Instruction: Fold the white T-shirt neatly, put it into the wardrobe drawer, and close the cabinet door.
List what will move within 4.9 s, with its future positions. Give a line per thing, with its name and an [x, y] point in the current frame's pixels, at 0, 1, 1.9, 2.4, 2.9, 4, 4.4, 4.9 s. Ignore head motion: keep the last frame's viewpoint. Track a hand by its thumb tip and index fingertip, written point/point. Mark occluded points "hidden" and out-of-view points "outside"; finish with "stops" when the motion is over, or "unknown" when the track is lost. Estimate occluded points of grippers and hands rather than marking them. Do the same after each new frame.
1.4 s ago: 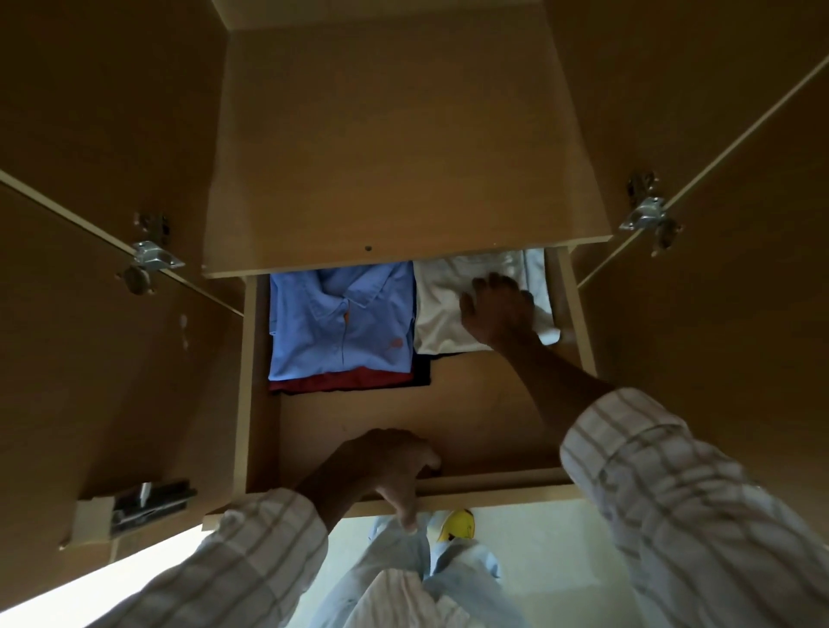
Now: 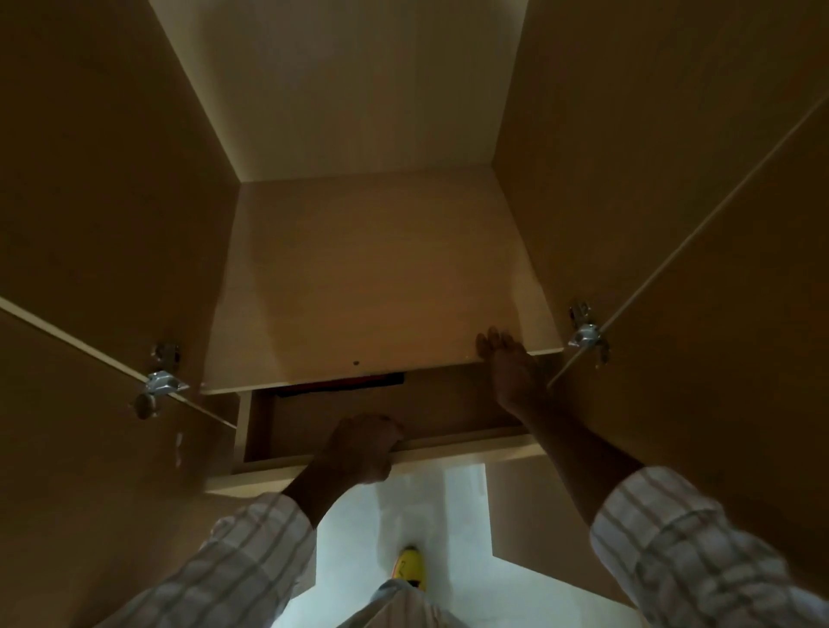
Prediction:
wooden drawer: [391, 422] [371, 385] stops
wooden wardrobe door with keyhole and sticker: [725, 350] [725, 350] [725, 350] outside outside [553, 196] [543, 234] [529, 315]
left hand: [387, 461]/[404, 435] [356, 412]/[375, 338] [502, 435]/[483, 355] outside outside/[787, 534] [392, 284]/[403, 283] [392, 289]/[403, 287] [278, 558]/[304, 499]
right hand: [496, 360]/[481, 327] [489, 367]/[483, 326] [529, 472]/[537, 412] outside outside/[681, 578] [400, 337]/[412, 348] [414, 360]/[415, 347] [335, 625]/[348, 559]

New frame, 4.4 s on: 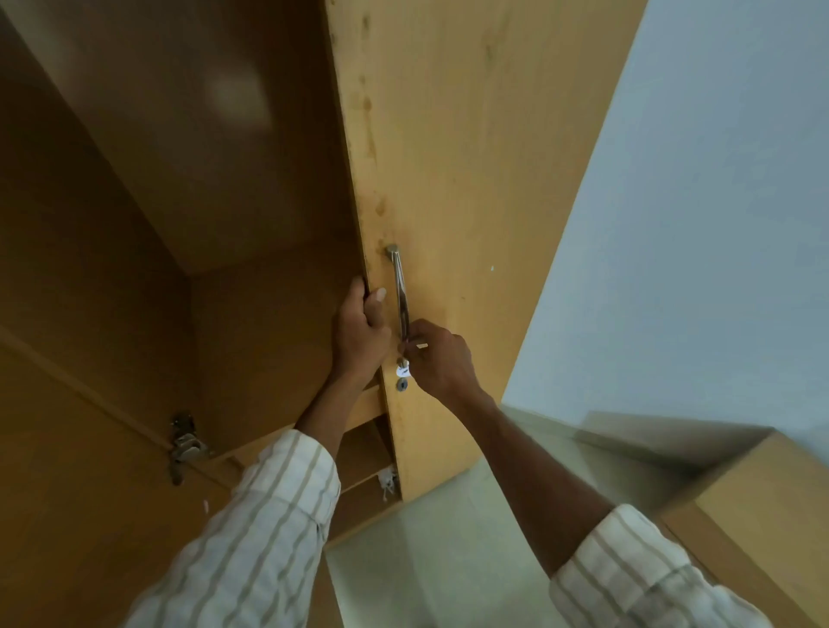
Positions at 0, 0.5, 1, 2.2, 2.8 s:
wooden wardrobe door with keyhole and sticker: [466, 227] [475, 278] [475, 278] [475, 278] [466, 231]
plain wooden wardrobe door: [78, 492] [78, 492] [4, 417] [214, 231] [236, 214]
left hand: [379, 291]/[386, 288] [360, 504]/[367, 449] outside [365, 372]/[344, 406] [355, 314]/[330, 341]
right hand: [406, 345]/[402, 338] [416, 557]/[407, 508] outside [422, 375]/[428, 340] [412, 312]/[400, 305]

